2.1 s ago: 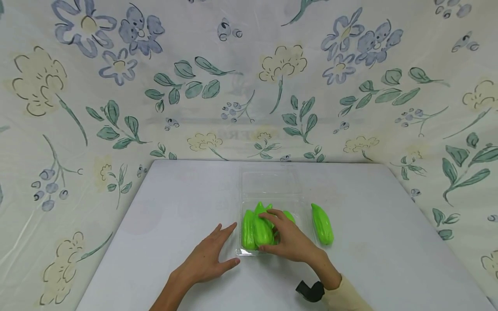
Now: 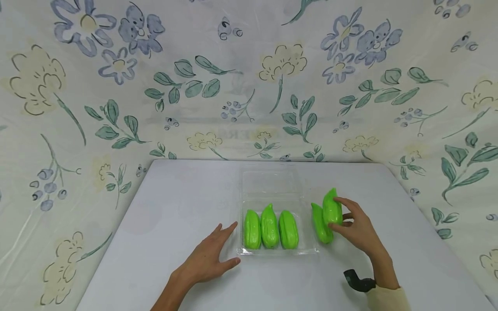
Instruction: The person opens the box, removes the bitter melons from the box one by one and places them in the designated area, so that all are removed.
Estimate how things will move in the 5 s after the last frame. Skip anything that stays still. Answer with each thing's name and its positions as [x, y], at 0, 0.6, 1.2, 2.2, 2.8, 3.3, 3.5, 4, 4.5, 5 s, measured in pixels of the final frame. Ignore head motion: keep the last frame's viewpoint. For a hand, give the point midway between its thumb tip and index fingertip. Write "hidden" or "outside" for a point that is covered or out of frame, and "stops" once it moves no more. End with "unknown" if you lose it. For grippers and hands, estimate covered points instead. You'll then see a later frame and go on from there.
green bitter melon: [332, 210] [339, 218] stops
right hand: [327, 212] [333, 220] [330, 224] [331, 213] [296, 209] [266, 224] [262, 227] [258, 232] stops

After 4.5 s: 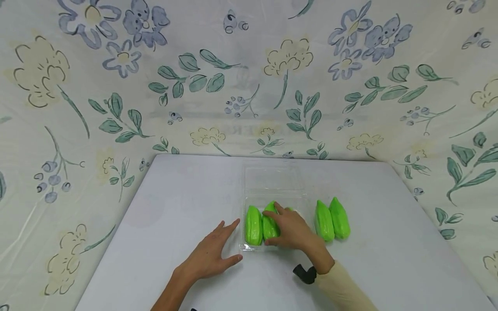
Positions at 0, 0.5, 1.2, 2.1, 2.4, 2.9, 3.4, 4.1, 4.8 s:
green bitter melon: [270, 224] [270, 223] [274, 213] [331, 196] [353, 202] [356, 215] stops
right hand: [259, 229] [258, 229] [263, 216] [325, 198] [346, 201] [350, 212] [345, 216] [352, 215] [331, 203]

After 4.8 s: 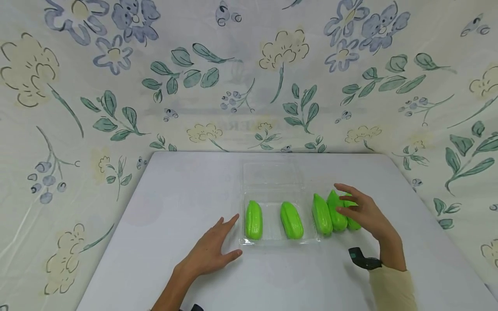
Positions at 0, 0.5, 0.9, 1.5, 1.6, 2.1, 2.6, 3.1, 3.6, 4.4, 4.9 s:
green bitter melon: [254, 220] [254, 220] [254, 220] [255, 220] [254, 220] [253, 219] [257, 212] [293, 189] [331, 183] [375, 197] [369, 208]
right hand: [329, 198] [283, 200] [256, 211] [245, 221] [244, 222] [241, 221] [249, 212] [289, 190] [329, 180] [375, 190] [367, 200]

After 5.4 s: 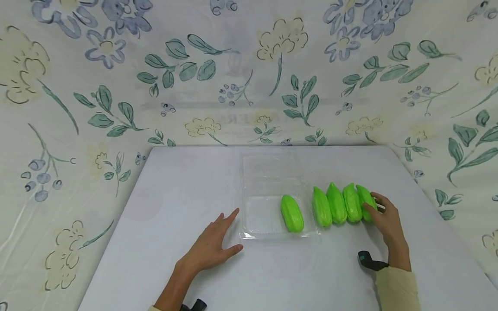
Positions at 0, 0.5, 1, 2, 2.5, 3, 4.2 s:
right hand: [364, 197] [369, 198] [370, 189] [328, 184] [306, 188] [288, 195] [273, 208]

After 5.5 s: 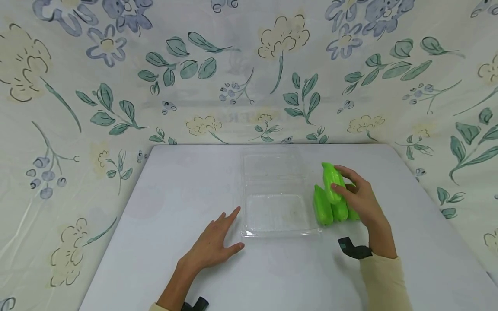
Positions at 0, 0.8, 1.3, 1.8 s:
green bitter melon: [333, 183] [383, 190] [385, 202] [383, 205]
right hand: [329, 175] [380, 180] [382, 191] [380, 197]

